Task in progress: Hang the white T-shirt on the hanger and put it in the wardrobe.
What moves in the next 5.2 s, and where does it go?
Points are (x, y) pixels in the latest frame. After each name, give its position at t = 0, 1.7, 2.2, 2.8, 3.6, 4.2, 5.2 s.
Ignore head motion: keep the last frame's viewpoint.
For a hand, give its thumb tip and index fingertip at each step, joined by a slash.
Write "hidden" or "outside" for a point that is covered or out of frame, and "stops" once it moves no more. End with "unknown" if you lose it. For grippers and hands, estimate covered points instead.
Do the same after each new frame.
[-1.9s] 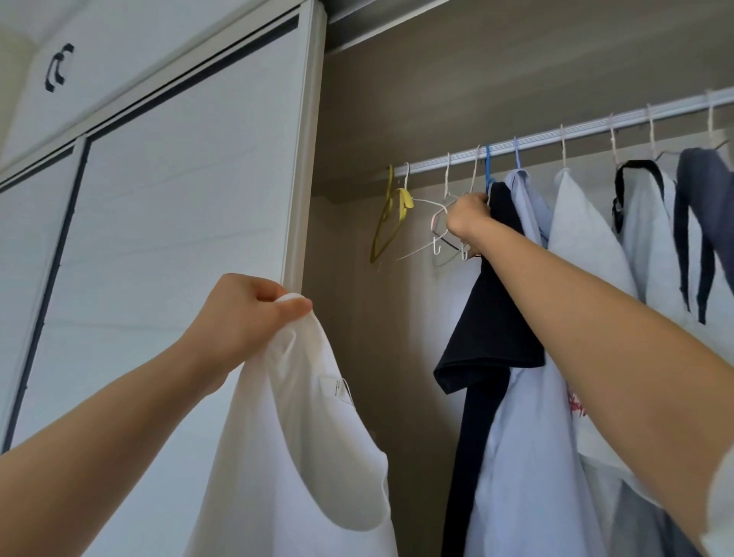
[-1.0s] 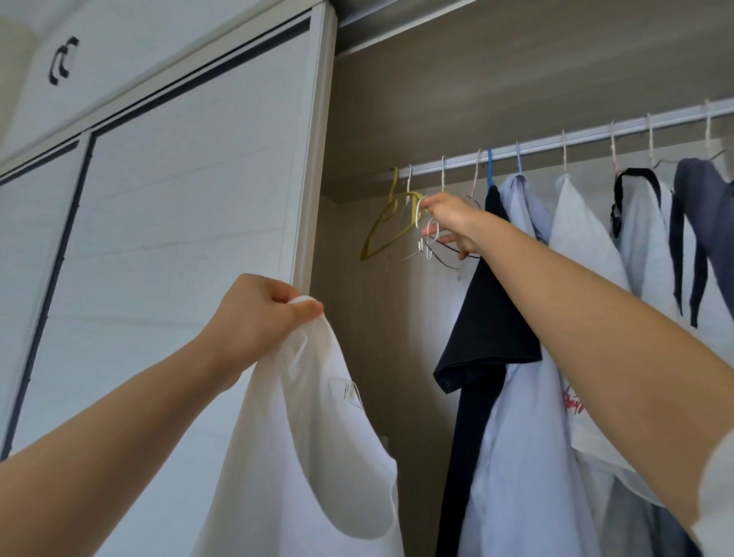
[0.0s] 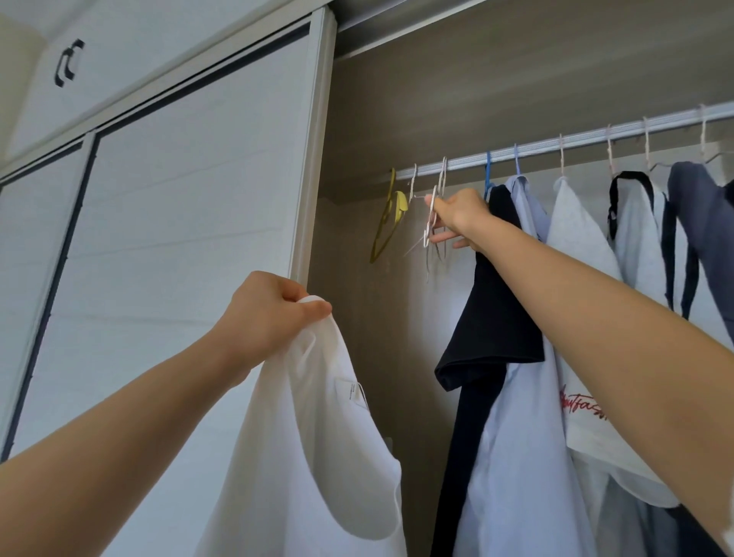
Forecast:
white printed T-shirt: (304, 459) (311, 467) outside outside hidden hidden hidden
pink wire hanger: (439, 215) (464, 179) (463, 213) outside outside outside outside
left hand: (327, 298)/(321, 320) (331, 304)/(321, 327) (316, 337)/(307, 366) (289, 448)/(273, 473) (225, 548)/outside outside (365, 497)/(336, 551)
right hand: (427, 197)/(430, 216) (461, 194)/(455, 196) (467, 247)/(466, 242) outside outside outside outside

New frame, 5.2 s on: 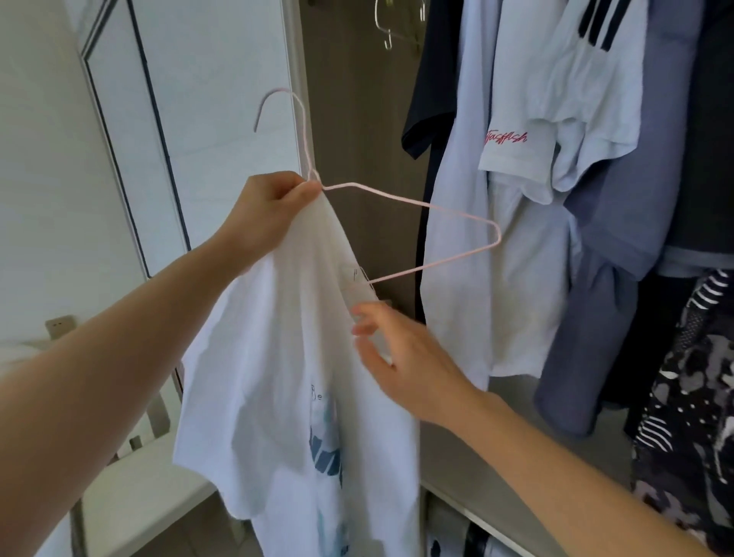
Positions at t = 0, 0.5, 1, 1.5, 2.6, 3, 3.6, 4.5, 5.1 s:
white printed T-shirt: (304, 402) (254, 409) (291, 410) (348, 382) (393, 328) (431, 302) (461, 219) (378, 180) (399, 170)
pink wire hanger: (338, 224) (256, 238) (283, 256) (309, 222) (346, 158) (397, 93) (394, 17) outside outside
left hand: (318, 177)/(315, 206) (245, 191)/(228, 229) (294, 221)/(255, 253) (249, 215)/(242, 255) (277, 209)/(278, 225) (323, 175)/(331, 197) (380, 108)/(388, 110) (346, 37)/(373, 47) (379, 106)/(379, 55)
right hand: (356, 340)/(349, 317) (395, 345)/(408, 348) (369, 253)/(378, 274) (425, 204)/(418, 183) (464, 201)/(464, 226) (516, 119)/(489, 126) (445, 1)/(445, 14) outside outside

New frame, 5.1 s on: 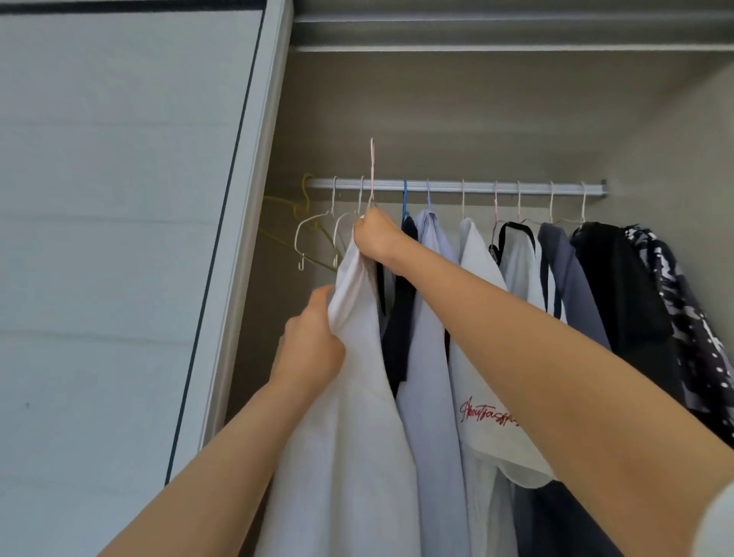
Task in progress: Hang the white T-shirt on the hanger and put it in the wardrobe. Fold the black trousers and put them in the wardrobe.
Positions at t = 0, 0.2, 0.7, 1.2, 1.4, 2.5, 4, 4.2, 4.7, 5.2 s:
white printed T-shirt: (347, 425) (335, 408) (352, 388) (353, 394) (351, 404) (368, 403) hidden hidden hidden hidden
pink wire hanger: (372, 209) (378, 213) (374, 209) (368, 223) (368, 224) (427, 248) hidden hidden hidden hidden
left hand: (327, 336)/(333, 282) (315, 318)/(332, 299) (338, 294)/(339, 297) (327, 324)/(335, 321) (337, 325)/(332, 331) (343, 467)/(338, 427) unknown
right hand: (362, 227)/(356, 234) (364, 229)/(361, 236) (363, 218)/(361, 230) (360, 237)/(362, 239) (349, 246)/(362, 233) (377, 432)/(376, 399) unknown

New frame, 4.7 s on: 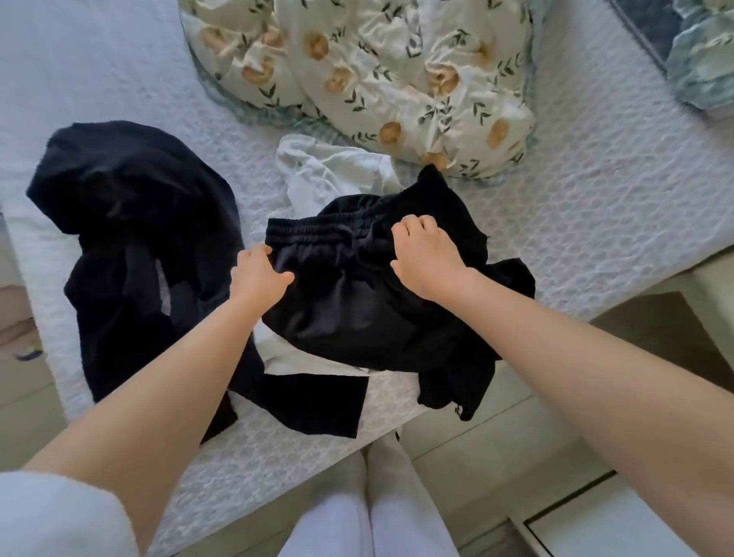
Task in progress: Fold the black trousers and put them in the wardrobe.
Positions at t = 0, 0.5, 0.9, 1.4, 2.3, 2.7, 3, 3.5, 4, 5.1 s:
black drawstring trousers: (384, 293) (388, 292) (390, 310) (374, 327) (388, 348) (426, 357) (566, 371) outside outside outside
left hand: (291, 274)/(266, 248) (316, 321)/(305, 287) (312, 361)/(306, 318) (265, 328)/(280, 257) (256, 359)/(252, 333) (370, 317)/(348, 253) (534, 267)/(531, 229) outside unknown
right hand: (395, 257)/(400, 233) (363, 274)/(338, 220) (374, 309)/(352, 279) (414, 334)/(423, 296) (458, 396)/(448, 363) (549, 413)/(526, 382) outside outside unknown

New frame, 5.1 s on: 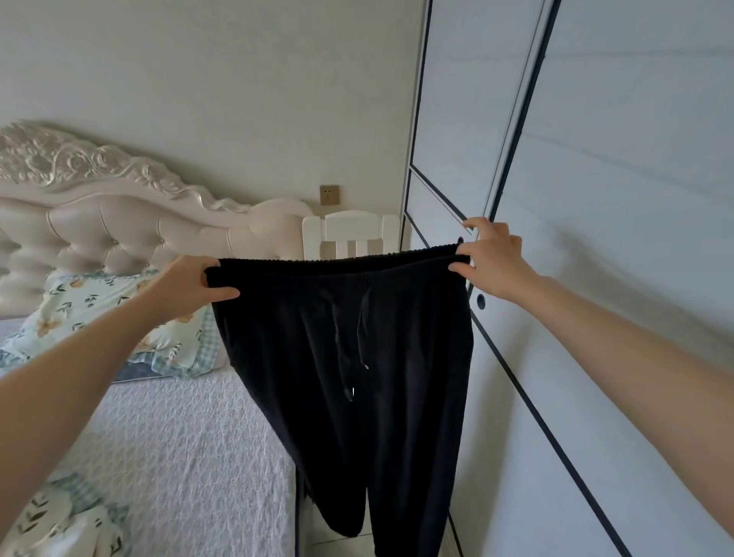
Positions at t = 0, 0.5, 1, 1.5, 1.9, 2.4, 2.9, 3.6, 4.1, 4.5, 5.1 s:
black drawstring trousers: (361, 385) (305, 383) (241, 413) (209, 405) (161, 416) (103, 450) (112, 481) (134, 463) (118, 471) (105, 497) (85, 514)
left hand: (235, 295)/(220, 293) (188, 329)/(168, 317) (127, 416)/(111, 402) (94, 450)/(75, 459) outside outside outside (55, 462)/(51, 460) (63, 463)/(66, 459) (37, 507)/(46, 504) outside
right hand: (450, 263)/(458, 265) (388, 235)/(389, 210) (283, 291)/(279, 286) (202, 310)/(191, 309) (116, 325)/(99, 326) (29, 357)/(15, 356) (44, 418)/(45, 414) (90, 396)/(88, 399) (76, 430)/(61, 447) (18, 477)/outside outside

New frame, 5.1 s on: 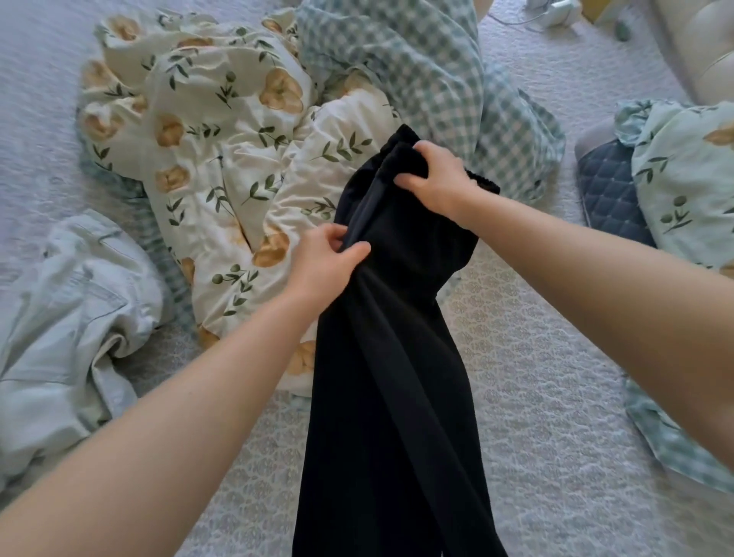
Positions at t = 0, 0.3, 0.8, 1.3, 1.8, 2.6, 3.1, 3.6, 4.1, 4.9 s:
black drawstring trousers: (390, 356) (389, 350) (377, 339) (379, 339) (360, 326) (366, 358) (372, 373) (378, 397) (366, 416) (362, 448)
left hand: (368, 242)/(355, 232) (374, 289)/(354, 263) (337, 320)/(334, 314) (339, 386)/(338, 374) (314, 391)/(314, 381) (311, 425)/(313, 420) (326, 445)/(322, 442) (340, 542)/(343, 533) outside outside
right hand: (391, 174)/(401, 158) (396, 146)/(403, 134) (405, 141)/(411, 128) (409, 143)/(402, 120) (352, 133)/(351, 76) (412, 311)/(429, 308) (452, 327)/(451, 346) (427, 540)/(422, 533) outside outside

